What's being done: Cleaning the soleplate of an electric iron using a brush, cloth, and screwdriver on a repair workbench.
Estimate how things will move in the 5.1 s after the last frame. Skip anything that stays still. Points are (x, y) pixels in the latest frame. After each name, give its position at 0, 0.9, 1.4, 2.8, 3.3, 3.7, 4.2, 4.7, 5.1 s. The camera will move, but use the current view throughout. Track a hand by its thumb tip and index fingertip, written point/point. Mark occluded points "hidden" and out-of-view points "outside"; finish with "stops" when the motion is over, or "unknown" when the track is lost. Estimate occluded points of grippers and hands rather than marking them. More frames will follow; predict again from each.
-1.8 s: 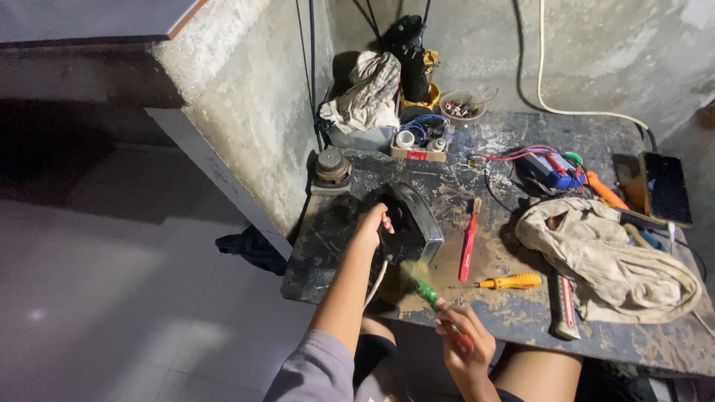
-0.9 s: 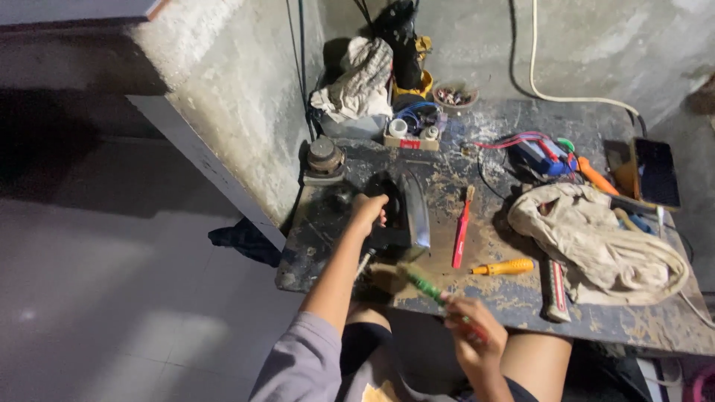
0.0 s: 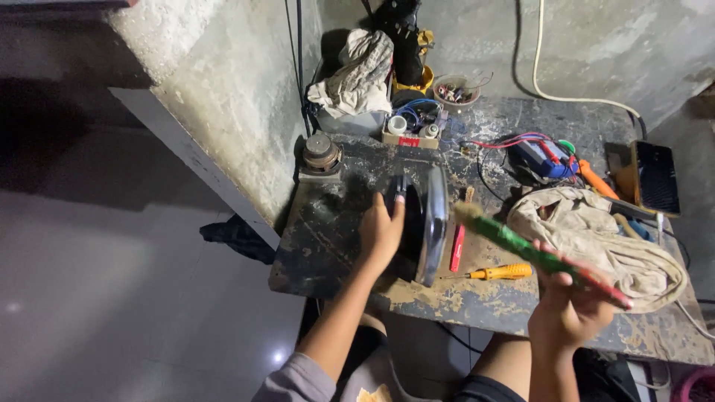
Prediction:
black and chrome electric iron: (418, 226) (448, 231) (435, 228) (429, 238) (434, 243) (437, 227) (428, 225) (444, 221) (431, 219)
green paintbrush with red tip: (531, 252) (490, 280) (478, 277) (470, 249) (488, 199) (461, 305) (449, 258) (479, 283) (475, 285)
left hand: (399, 199)/(388, 204) (434, 212)/(420, 223) (421, 210)/(408, 225) (413, 216)/(401, 228) (418, 217)/(410, 226) (419, 212)/(408, 226) (403, 202)/(408, 217) (425, 200)/(426, 228) (411, 187)/(417, 205)
right hand: (565, 275)/(570, 264) (497, 312)/(491, 294) (475, 317)/(475, 300) (460, 276)/(463, 260) (486, 230)/(480, 224) (468, 324)/(465, 304) (446, 297)/(441, 291) (495, 318)/(491, 308) (497, 325)/(491, 311)

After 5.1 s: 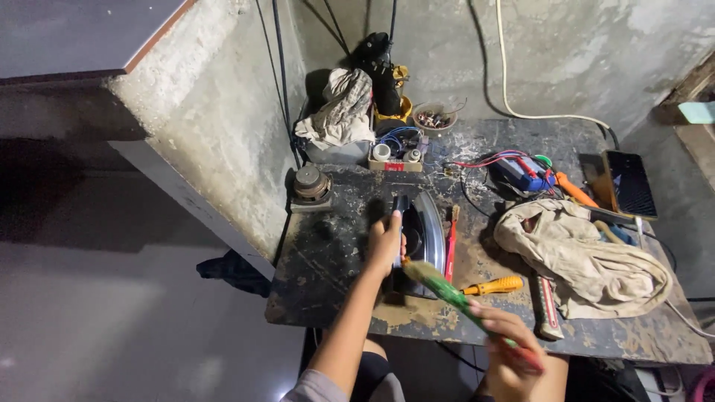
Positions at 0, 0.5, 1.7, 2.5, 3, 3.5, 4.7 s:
black and chrome electric iron: (419, 241) (405, 236) (408, 244) (432, 263) (429, 261) stops
green paintbrush with red tip: (461, 304) (440, 295) (446, 317) (533, 328) (530, 307) (439, 233) (423, 281)
left hand: (397, 212)/(404, 228) (378, 211)/(386, 235) (378, 227)/(389, 244) (436, 223)/(434, 237) (430, 239)/(421, 231) (402, 284)/(388, 270) (377, 292)/(379, 287)
right hand: (485, 341)/(478, 328) (454, 333)/(447, 325) (464, 321)/(469, 316) (575, 334)/(569, 323) (565, 309)/(554, 301) (443, 215)/(452, 211) (417, 290)/(417, 280)

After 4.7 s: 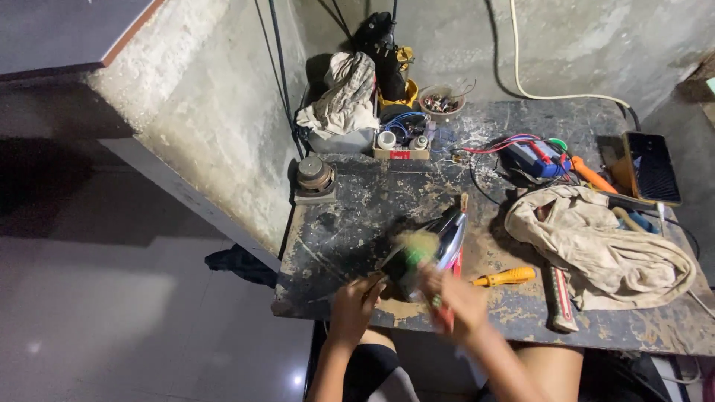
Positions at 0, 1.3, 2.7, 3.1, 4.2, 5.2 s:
green paintbrush with red tip: (429, 275) (525, 202) (453, 275) (460, 271) (400, 202) (420, 203)
left hand: (381, 286)/(384, 280) (382, 287)/(381, 274) (387, 285)/(389, 280) (389, 284)/(389, 275) (387, 284)/(394, 268) (386, 288)/(386, 279)
right hand: (423, 283)/(422, 273) (534, 205)/(538, 206) (458, 279)/(454, 274) (464, 268)/(461, 266) (389, 185)/(392, 180) (409, 206)/(401, 200)

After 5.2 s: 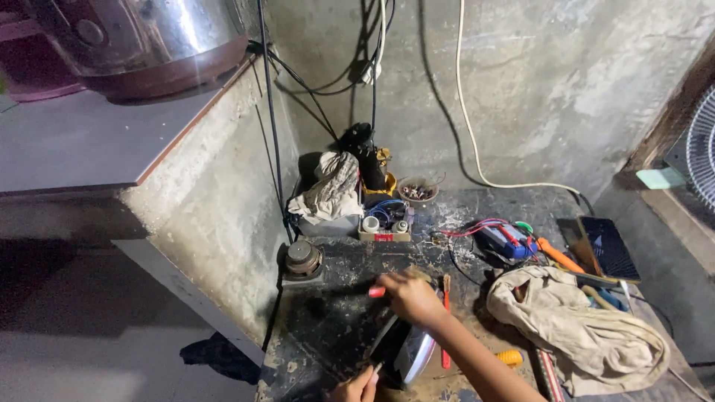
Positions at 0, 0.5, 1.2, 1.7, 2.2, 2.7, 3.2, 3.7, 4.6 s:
black and chrome electric iron: (409, 341) (412, 327) (418, 320) (410, 325) (392, 324) (390, 325) (387, 320) (405, 316) (419, 327)
green paintbrush with red tip: (402, 285) (488, 283) (445, 366) (488, 400) (495, 355) (444, 298) (432, 328) (528, 340) (465, 373)
left hand: (374, 376)/(374, 366) (404, 341)/(388, 315) (410, 321)/(405, 303) (409, 294)/(417, 306) (356, 305)/(382, 285) (342, 306)/(376, 301) (350, 291)/(381, 286) (388, 288)/(380, 301) (405, 315)/(393, 326)
right hand: (393, 288)/(385, 282) (517, 286)/(512, 286) (447, 394)/(443, 392) outside (508, 361)/(501, 353) (435, 290)/(452, 294) (421, 324)/(443, 327) (555, 342)/(553, 343) (478, 401)/(467, 384)

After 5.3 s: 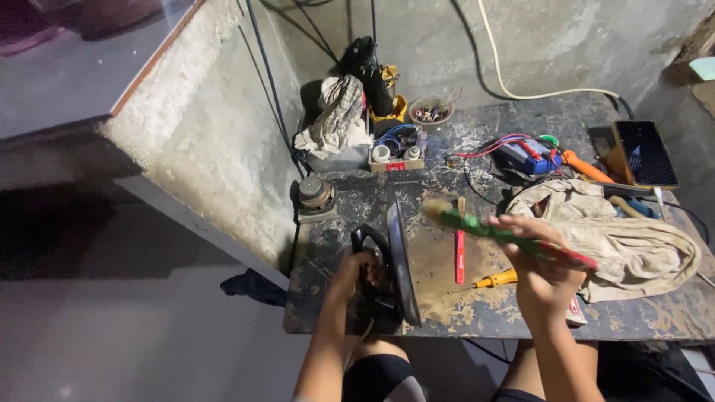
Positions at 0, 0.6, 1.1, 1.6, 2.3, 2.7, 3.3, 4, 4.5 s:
black and chrome electric iron: (389, 268) (400, 267) (410, 284) (418, 275) (386, 261) (368, 259) (377, 265) (366, 257) (377, 254)
green paintbrush with red tip: (498, 234) (521, 258) (556, 293) (600, 333) (483, 264) (458, 301) (386, 231) (433, 263) (408, 261)
left hand: (377, 261)/(368, 272) (386, 251)/(384, 256) (393, 269)/(388, 271) (396, 240)/(400, 250) (355, 208)/(353, 219) (336, 211)/(340, 223) (327, 221)/(329, 224) (314, 231)/(323, 230) (334, 221)/(343, 227)
right hand: (508, 245)/(516, 229) (543, 262)/(555, 258) (604, 297)/(596, 297) (640, 356)/(617, 344) (500, 276)/(491, 268) (466, 303)/(462, 302) (404, 239)/(400, 239) (433, 269)/(430, 267) (418, 259)/(411, 258)

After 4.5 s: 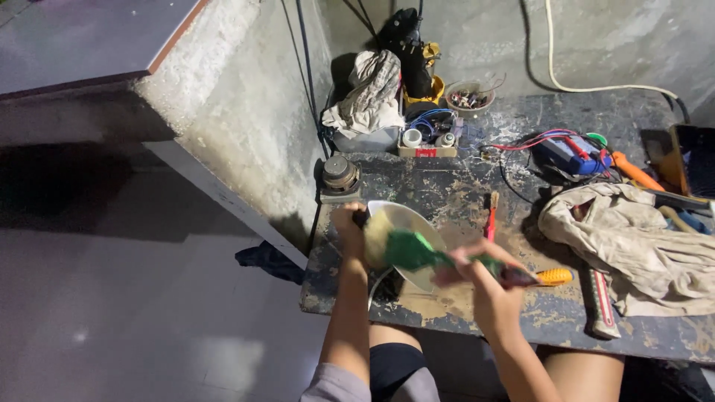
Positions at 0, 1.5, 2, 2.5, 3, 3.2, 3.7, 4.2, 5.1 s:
black and chrome electric iron: (400, 243) (388, 239) (388, 250) (380, 265) (380, 277) (382, 278) (382, 265) (404, 257) (411, 249)
green paintbrush with red tip: (442, 258) (436, 262) (458, 228) (438, 214) (475, 250) (437, 227) (486, 265) (440, 219) (477, 218)
left hand: (358, 205)/(367, 212) (342, 207)/(350, 212) (343, 209)/(347, 220) (337, 216)/(341, 227) (340, 223)/(346, 235) (345, 217)/(354, 232) (344, 213)/(351, 225) (380, 207)/(387, 225) (362, 193)/(370, 197)
right hand: (454, 257)/(446, 255) (435, 255)/(433, 261) (471, 223)/(467, 223) (448, 202)/(441, 204) (467, 237)/(467, 241) (439, 214)/(437, 217) (498, 266)/(490, 259) (454, 232)/(443, 222) (503, 229)/(489, 219)

